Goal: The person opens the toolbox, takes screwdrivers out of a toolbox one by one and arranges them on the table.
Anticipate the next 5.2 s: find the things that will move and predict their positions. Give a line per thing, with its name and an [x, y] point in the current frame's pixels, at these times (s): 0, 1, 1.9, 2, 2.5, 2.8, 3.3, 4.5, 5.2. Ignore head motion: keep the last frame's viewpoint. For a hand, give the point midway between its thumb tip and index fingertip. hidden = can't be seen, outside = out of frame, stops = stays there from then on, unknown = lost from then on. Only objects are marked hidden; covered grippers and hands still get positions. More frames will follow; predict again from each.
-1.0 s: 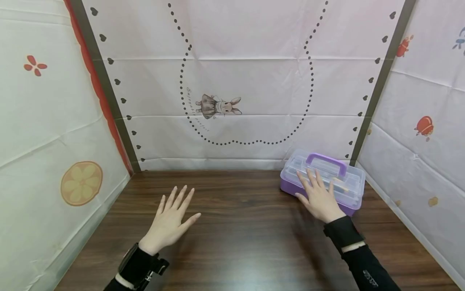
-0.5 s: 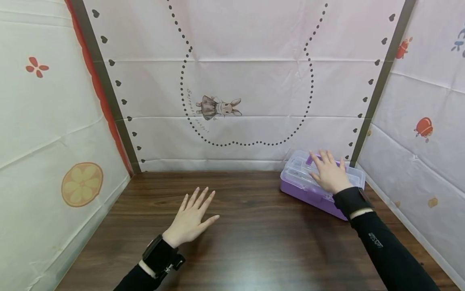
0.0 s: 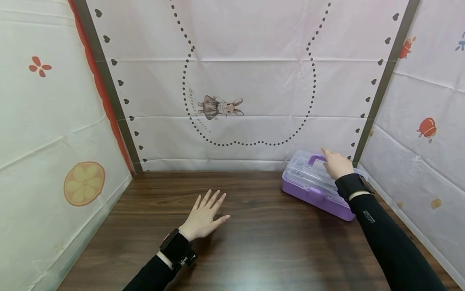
purple toolbox with clear lid: [324, 185] [319, 187] [282, 195] [277, 195] [259, 200] [256, 202] stops
left hand: [217, 204] [217, 203] [225, 195] [225, 194] [219, 193] [215, 196] [212, 197] stops
right hand: [312, 156] [311, 161] [272, 168] [267, 169] [248, 176] [243, 178] [241, 182] [244, 221] [242, 223]

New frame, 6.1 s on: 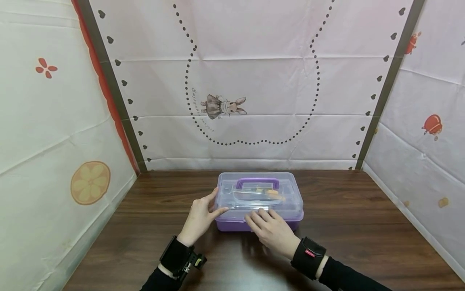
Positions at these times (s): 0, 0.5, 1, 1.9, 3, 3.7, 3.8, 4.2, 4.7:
purple toolbox with clear lid: [259, 202] [259, 202] [259, 201] [260, 204] [259, 203] [258, 204] [258, 204] [257, 205] [252, 210]
left hand: [214, 197] [214, 196] [215, 195] [215, 199] [214, 197] [209, 181] [210, 180] [210, 183] [209, 195]
right hand: [242, 220] [246, 221] [243, 238] [265, 211] [282, 199] stops

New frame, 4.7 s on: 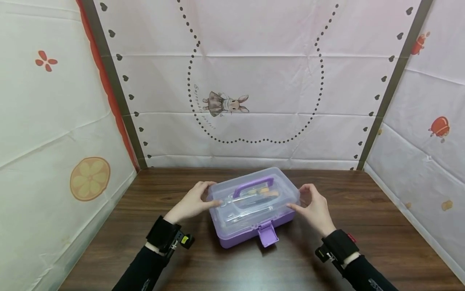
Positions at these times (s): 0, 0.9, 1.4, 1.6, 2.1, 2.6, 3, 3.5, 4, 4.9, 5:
purple toolbox with clear lid: [253, 208] [244, 210] [240, 212] [237, 213] [236, 213] [236, 214] [235, 214] [236, 213] [234, 212] [228, 212] [228, 212]
left hand: [210, 192] [219, 209] [215, 216] [214, 218] [211, 221] [228, 189] [229, 190] [231, 190] [217, 182] [184, 179] [182, 179]
right hand: [284, 197] [262, 186] [251, 182] [247, 182] [248, 183] [257, 201] [253, 204] stops

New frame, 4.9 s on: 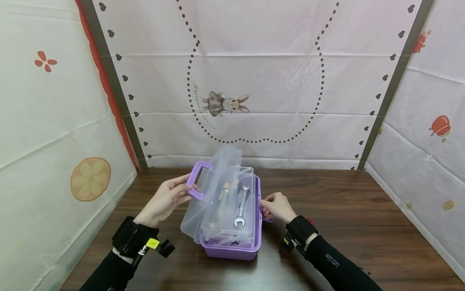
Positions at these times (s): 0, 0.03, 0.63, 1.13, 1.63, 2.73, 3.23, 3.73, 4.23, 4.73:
purple toolbox with clear lid: [228, 212] [228, 212] [215, 211] [208, 210] [206, 211] [205, 214] stops
right hand: [251, 204] [251, 204] [251, 204] [251, 204] [251, 204] [248, 204] [248, 204] [248, 204] [249, 203] [223, 190]

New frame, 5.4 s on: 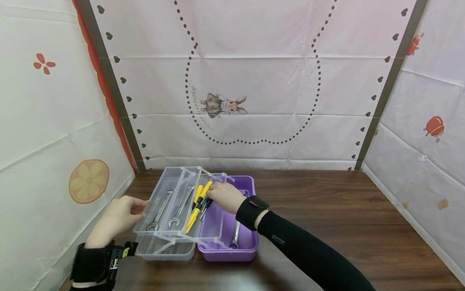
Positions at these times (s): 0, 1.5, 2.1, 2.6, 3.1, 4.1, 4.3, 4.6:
small black screwdriver: [207, 205] [242, 184] [269, 185] [280, 201] [283, 208] stops
right hand: [203, 196] [238, 186] [261, 188] [272, 202] [276, 211] [275, 213] [275, 212] [275, 204]

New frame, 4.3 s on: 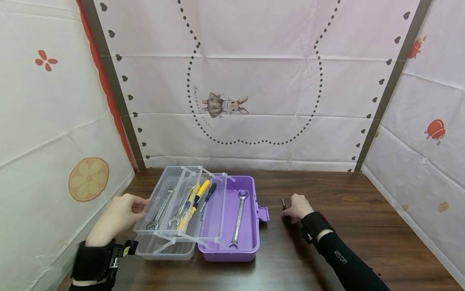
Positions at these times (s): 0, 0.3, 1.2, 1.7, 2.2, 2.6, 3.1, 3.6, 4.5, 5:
small black screwdriver: [208, 197] [208, 197] [208, 197] [208, 197] [208, 197] [208, 197] [207, 200] [208, 199] [242, 182] [271, 178]
right hand: [276, 213] [275, 205] [247, 185] [222, 187] [205, 190] [201, 192] [205, 191] [205, 190] [239, 181] [262, 183]

